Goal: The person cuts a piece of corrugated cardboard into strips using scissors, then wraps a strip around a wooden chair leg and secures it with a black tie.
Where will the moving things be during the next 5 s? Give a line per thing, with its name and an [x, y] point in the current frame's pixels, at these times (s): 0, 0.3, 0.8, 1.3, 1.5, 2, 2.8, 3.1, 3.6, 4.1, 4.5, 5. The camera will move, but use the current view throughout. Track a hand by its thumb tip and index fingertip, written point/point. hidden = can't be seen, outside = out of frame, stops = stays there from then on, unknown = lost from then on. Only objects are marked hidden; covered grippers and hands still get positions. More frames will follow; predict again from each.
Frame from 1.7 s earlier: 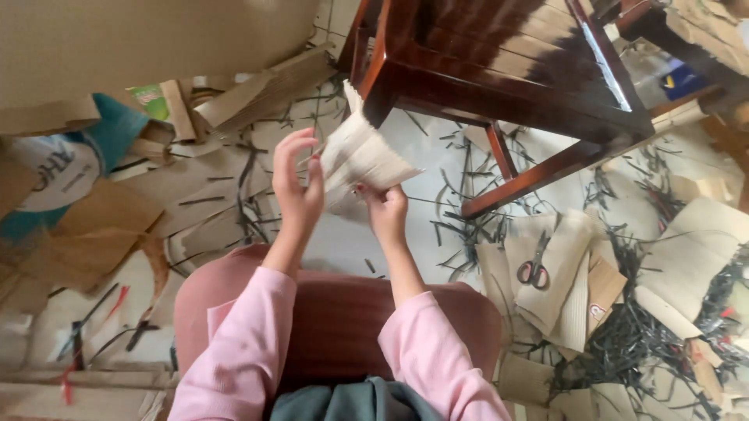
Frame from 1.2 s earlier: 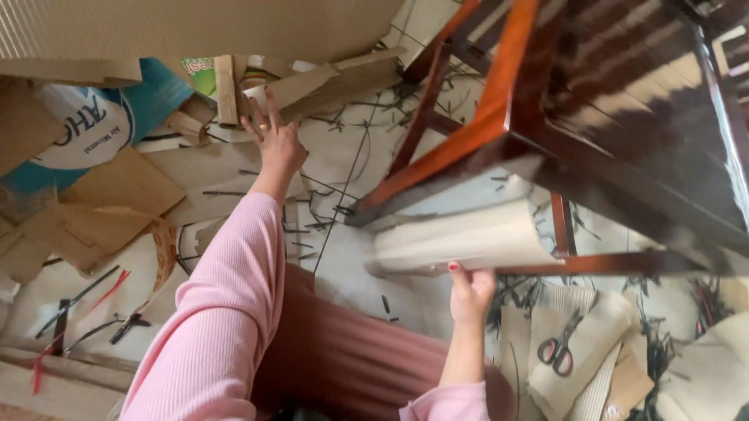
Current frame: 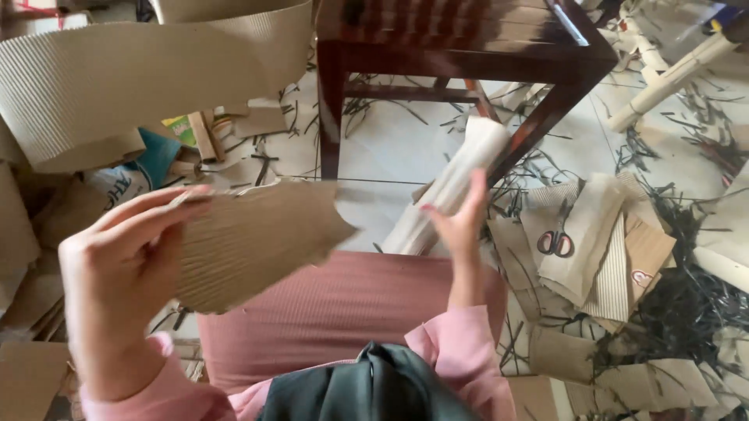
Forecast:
rolled corrugated cardboard piece: [451, 187] [414, 187] stops
curved corrugated cardboard sheet: [258, 240] [331, 203] [335, 149] [338, 123] [330, 123] stops
long black tie strip: hidden hidden hidden [253, 157] [265, 180] [268, 145] [413, 190] [370, 206] [505, 191] [521, 240] [532, 275] [532, 275]
left hand: [172, 214]/[208, 208] [281, 156]/[285, 158] [261, 169]/[258, 151] [234, 161]/[238, 136] [271, 203]/[271, 205] [271, 158]/[266, 148] [327, 196]/[333, 196] [355, 211]/[364, 208] [356, 222]/[360, 222] [340, 255]/[346, 249] [356, 263]/[360, 258] [355, 258]/[359, 256]
right hand: [423, 210]/[472, 175] [338, 231]/[359, 203] [347, 182]/[350, 178] [347, 151]/[360, 139] [346, 158]/[373, 135] [351, 192]/[352, 181] [519, 184]/[508, 182] [380, 209]/[385, 207] [505, 192]/[495, 202] [540, 242]/[580, 251] [427, 205]/[432, 203] [441, 189]/[454, 181]

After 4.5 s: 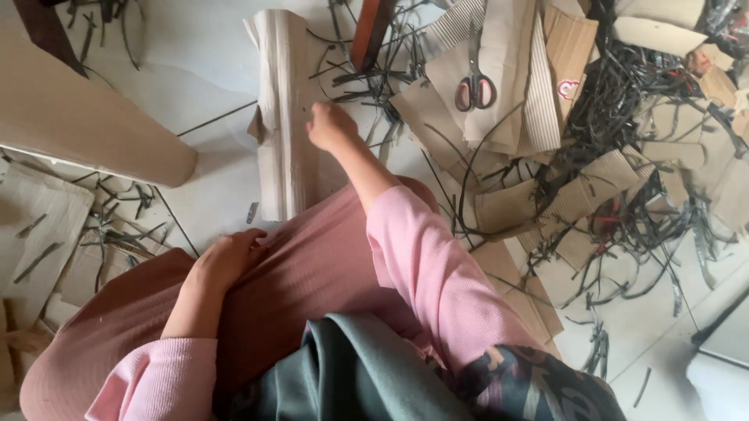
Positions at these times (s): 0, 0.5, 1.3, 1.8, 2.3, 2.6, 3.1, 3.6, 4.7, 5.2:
black and red scissors: [474, 76] [474, 76] [474, 76] [474, 76] [474, 76] [474, 76] [474, 76] [474, 76] [412, 159] [272, 167]
black tie strip: hidden hidden hidden hidden [318, 91] [297, 90] [258, 178] [261, 171] [213, 181] [126, 178]
left hand: [260, 248]/[263, 233] [256, 240]/[262, 230] [260, 237]/[259, 228] [257, 244]/[258, 233] [259, 238]/[260, 227] [253, 229]/[259, 214] [241, 209]/[250, 207] [239, 213]/[251, 215] [188, 225]/[198, 224] [80, 246]/[97, 246]
right hand: [308, 125]/[314, 116] [318, 85]/[329, 63] [324, 116]/[331, 102] [334, 119]/[332, 116] [313, 119]/[328, 103] [296, 123]/[288, 120] [274, 240]/[258, 248] [401, 118]/[395, 108] [410, 202]/[388, 197] [318, 179]/[284, 207]

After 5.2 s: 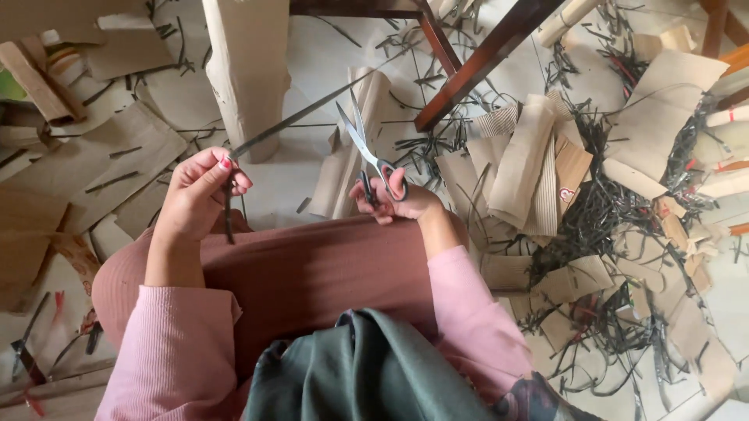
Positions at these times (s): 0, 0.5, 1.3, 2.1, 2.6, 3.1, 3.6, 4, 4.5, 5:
black and red scissors: [371, 158] [369, 143] [360, 166] [374, 185] [387, 164] [375, 169] [349, 185] stops
black tie strip: [281, 125] [275, 135] [331, 116] [341, 135] [327, 152] [319, 155] [327, 157] stops
left hand: [226, 159]/[234, 164] [228, 169]/[235, 173] [309, 136]/[321, 134] [333, 165]/[348, 123] [322, 157]/[331, 155] [322, 146]/[321, 143] [327, 165]/[327, 161] [326, 155]/[326, 150] [329, 158]/[328, 154] [322, 146]/[326, 149]
right hand: [405, 174]/[357, 195] [410, 164]/[358, 179] [381, 192]/[365, 204] [407, 214]/[382, 228] [402, 195]/[382, 206] [367, 184]/[381, 189] [334, 147]/[334, 140] [335, 157]/[335, 154] [334, 152]/[333, 151] [336, 150]/[336, 154]

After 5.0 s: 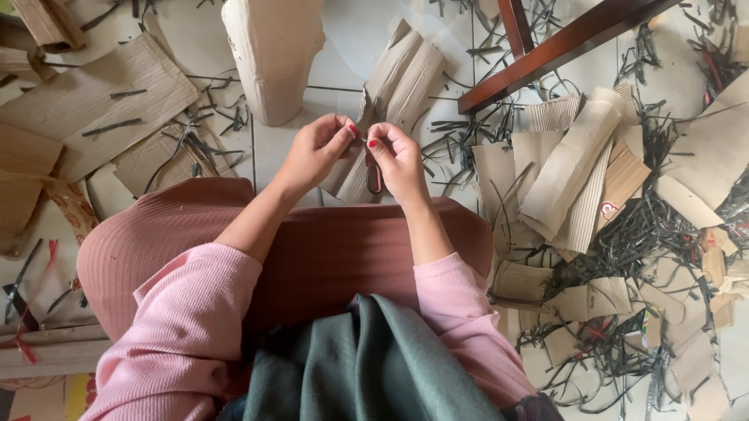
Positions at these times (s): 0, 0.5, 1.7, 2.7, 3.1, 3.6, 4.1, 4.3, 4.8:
curved corrugated cardboard sheet: [275, 54] [275, 54] [275, 54] [246, 14] [269, 6] [280, 2] [284, 10] [285, 18] [281, 11]
black tie strip: [362, 138] [367, 143] [386, 144] [362, 115] [391, 90] [386, 76] [386, 12] [384, 13] [375, 20]
left hand: [354, 127]/[358, 130] [310, 95]/[313, 98] [341, 177]/[328, 131] [290, 63]/[214, 17] [299, 38]/outside [298, 42]/outside [300, 33]/[238, 3] [313, 40]/outside [298, 32]/outside
right hand: [370, 135]/[370, 140] [377, 146]/[379, 136] [414, 130]/[372, 131] [389, 138]/[386, 135] [412, 135]/[415, 131] [409, 119]/[410, 113] [410, 41]/[403, 37] [398, 27]/[388, 25] [391, 36]/[381, 33]

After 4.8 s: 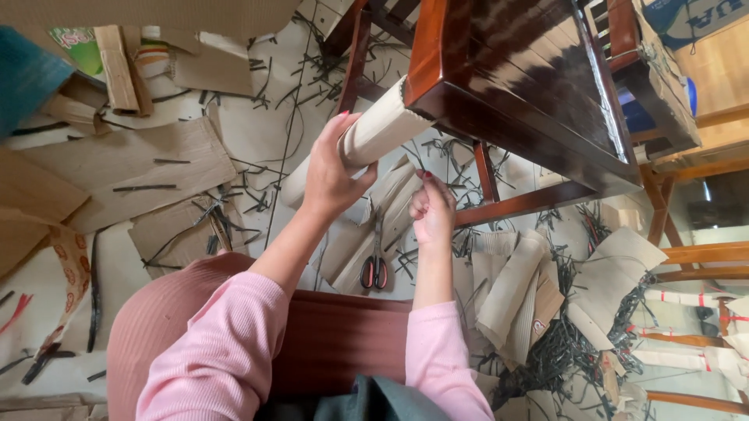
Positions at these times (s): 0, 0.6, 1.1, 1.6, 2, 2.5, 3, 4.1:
curved corrugated cardboard sheet: [360, 143] [351, 142] [354, 217] [337, 306] stops
black tie strip: [418, 161] [424, 173] [427, 164] [429, 161] [420, 210] [422, 239] [412, 190] [413, 151]
left hand: [375, 161]/[342, 112] [369, 167]/[386, 83] [358, 197]/[352, 203] [347, 138]/[344, 119] [434, 250]/[432, 204] [428, 220]/[433, 216] [401, 189]/[408, 180] [358, 114]/[366, 91]
right hand: [428, 174]/[420, 170] [442, 205]/[433, 199] [444, 195]/[432, 188] [437, 177]/[428, 178] [433, 218]/[431, 230] [428, 229]/[421, 215] [419, 212]/[419, 207] [408, 141]/[401, 146]

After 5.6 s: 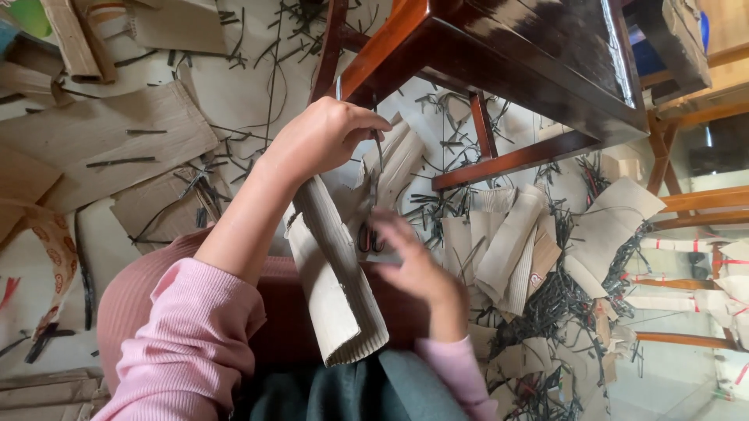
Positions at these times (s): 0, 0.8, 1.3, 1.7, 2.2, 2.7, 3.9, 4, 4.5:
curved corrugated cardboard sheet: [334, 275] [347, 133] [344, 143] [324, 129] [346, 102] [357, 95] [360, 87] [364, 85] [366, 81]
black tie strip: [377, 146] hidden hidden hidden hidden [340, 85] [370, 119] [371, 122] [383, 126]
left hand: [368, 133]/[386, 133] [358, 96]/[373, 94] [361, 103]/[366, 110] [307, 58]/[307, 3] [304, 59]/[295, 41] [331, 70]/[341, 45] [370, 119]/[367, 124] [368, 113]/[372, 119] [374, 101]/[373, 98]
right hand: [386, 257]/[370, 219] [335, 161]/[423, 118] [337, 169]/[385, 106] [351, 137]/[390, 123] [348, 129]/[389, 138] [351, 111]/[372, 112] [389, 128]/[416, 108] [388, 128]/[401, 116] [368, 139]/[371, 138]

